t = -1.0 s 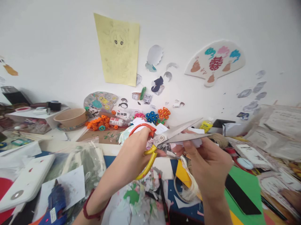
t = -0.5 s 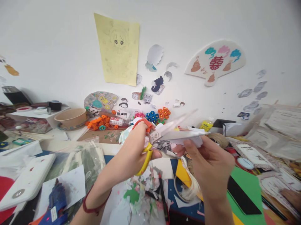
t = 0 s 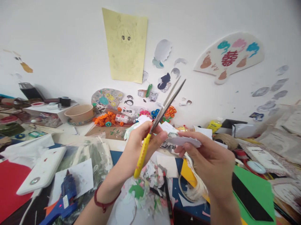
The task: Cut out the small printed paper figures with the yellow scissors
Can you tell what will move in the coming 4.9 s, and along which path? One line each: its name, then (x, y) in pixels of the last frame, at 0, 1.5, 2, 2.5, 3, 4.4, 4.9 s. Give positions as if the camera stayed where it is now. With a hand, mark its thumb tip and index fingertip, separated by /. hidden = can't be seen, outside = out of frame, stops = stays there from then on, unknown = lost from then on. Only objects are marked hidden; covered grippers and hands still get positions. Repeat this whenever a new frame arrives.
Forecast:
yellow and red handled scissors: (153, 128) (148, 130) (146, 130) (150, 133) (145, 130) (169, 133) (175, 139)
small printed paper figure: (182, 141) (177, 130) (177, 130) (180, 133) (177, 130) (212, 125) (211, 129)
left hand: (170, 132)/(163, 137) (163, 130)/(156, 135) (163, 130)/(156, 136) (165, 132)/(158, 138) (161, 130)/(155, 136) (173, 143)/(166, 135) (182, 149)/(173, 141)
right hand: (182, 144)/(180, 135) (175, 139)/(172, 138) (168, 144)/(167, 146) (169, 142)/(168, 142) (170, 143)/(171, 147) (199, 132)/(200, 129) (198, 135)/(198, 132)

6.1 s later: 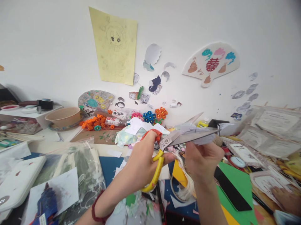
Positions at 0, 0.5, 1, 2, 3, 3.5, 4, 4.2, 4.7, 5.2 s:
yellow and red handled scissors: (165, 142) (165, 144) (165, 145) (167, 146) (167, 146) (164, 144) (150, 145) stops
small printed paper figure: (198, 134) (199, 135) (200, 136) (201, 137) (202, 137) (200, 135) (183, 138) (183, 139) (184, 141) (187, 142)
left hand: (175, 151)/(164, 144) (174, 150)/(161, 147) (172, 152)/(162, 147) (174, 152)/(159, 152) (173, 151)/(160, 153) (167, 155)/(159, 147) (145, 155)/(141, 146) (143, 155)/(138, 146) (144, 158)/(133, 151) (146, 157)/(134, 150)
right hand: (183, 139)/(183, 136) (185, 139)/(187, 137) (185, 140)/(190, 136) (186, 141)/(190, 136) (184, 141)/(188, 138) (187, 141)/(189, 135) (182, 147)/(180, 143) (183, 147)/(180, 144) (185, 148)/(184, 152) (187, 148)/(185, 150)

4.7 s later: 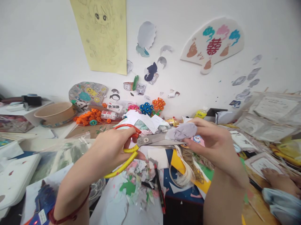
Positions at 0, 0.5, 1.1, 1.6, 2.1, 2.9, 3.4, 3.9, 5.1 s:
yellow and red handled scissors: (144, 140) (146, 139) (145, 140) (146, 141) (146, 141) (146, 140) (146, 139) (146, 139) (150, 136)
small printed paper figure: (182, 132) (185, 132) (185, 131) (186, 132) (187, 132) (191, 129) (194, 128) (195, 128) (190, 127)
left hand: (140, 151)/(128, 144) (142, 150)/(129, 143) (142, 152)/(129, 145) (139, 150)/(126, 146) (138, 149)/(126, 147) (141, 149)/(126, 146) (142, 149)/(125, 147) (141, 148)/(126, 146) (149, 146)/(136, 143)
right hand: (183, 139)/(182, 143) (185, 139)/(183, 141) (186, 140)/(184, 142) (187, 139)/(184, 141) (188, 139)/(183, 138) (189, 137)/(187, 135) (189, 136)/(188, 134) (189, 136)/(188, 134) (176, 142)/(181, 136)

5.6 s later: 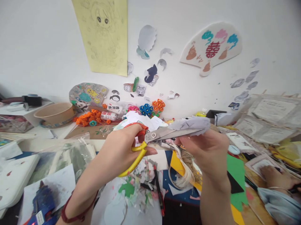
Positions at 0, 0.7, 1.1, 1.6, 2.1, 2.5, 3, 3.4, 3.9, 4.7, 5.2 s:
yellow and red handled scissors: (152, 136) (156, 138) (157, 140) (158, 140) (135, 122) (137, 124) (140, 128) (140, 127) (140, 127) (148, 130) (151, 130)
small printed paper figure: (191, 126) (197, 128) (200, 129) (201, 129) (190, 124) (172, 129) (168, 130) (166, 130) (168, 134) (171, 138) (170, 139)
left hand: (156, 147)/(139, 141) (158, 143)/(141, 146) (158, 145)/(143, 146) (157, 152)/(145, 147) (153, 134)/(141, 134) (162, 136)/(148, 137) (160, 138)/(145, 141) (159, 138)/(143, 142) (160, 140)/(143, 143) (161, 143)/(150, 141) (161, 143)/(150, 145)
right hand: (178, 136)/(178, 134) (183, 136)/(186, 130) (186, 137)/(188, 129) (187, 138)/(188, 131) (180, 132)/(180, 130) (165, 138)/(161, 133) (163, 139)/(161, 136) (162, 140)/(162, 138) (163, 142)/(162, 138) (160, 141)/(164, 139) (160, 137)/(163, 138)

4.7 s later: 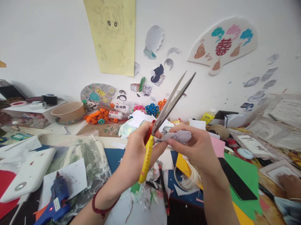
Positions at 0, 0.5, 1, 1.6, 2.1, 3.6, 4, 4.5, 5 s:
yellow and red handled scissors: (155, 128) (158, 129) (154, 128) (151, 126) (148, 125) (147, 120) (135, 127) (144, 144) (147, 144)
small printed paper figure: (178, 137) (177, 138) (173, 138) (179, 137) (176, 135) (193, 129) (198, 132) (200, 144) (201, 144)
left hand: (167, 141)/(157, 139) (168, 141)/(157, 142) (169, 142)/(156, 141) (171, 141)/(154, 139) (168, 140)/(153, 137) (152, 128)/(145, 126) (139, 133)/(131, 129) (138, 153)/(129, 148) (143, 153)/(132, 148)
right hand: (166, 140)/(170, 137) (166, 136)/(169, 137) (167, 136)/(168, 135) (170, 141)/(170, 134) (171, 139)/(171, 137) (185, 129)/(186, 130) (188, 133)/(189, 131) (189, 145)/(187, 142) (189, 147)/(192, 146)

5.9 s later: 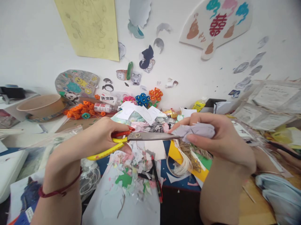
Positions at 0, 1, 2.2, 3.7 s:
yellow and red handled scissors: (136, 136) (134, 135) (143, 126) (142, 127)
small printed paper figure: (195, 132) (197, 131) (214, 111) (219, 114)
left hand: (123, 143)/(115, 143) (121, 146)/(113, 141) (140, 141)/(123, 134) (131, 141)/(122, 136)
right hand: (182, 135)/(182, 132) (188, 133)/(190, 129) (201, 112)/(210, 117) (206, 114)/(213, 118)

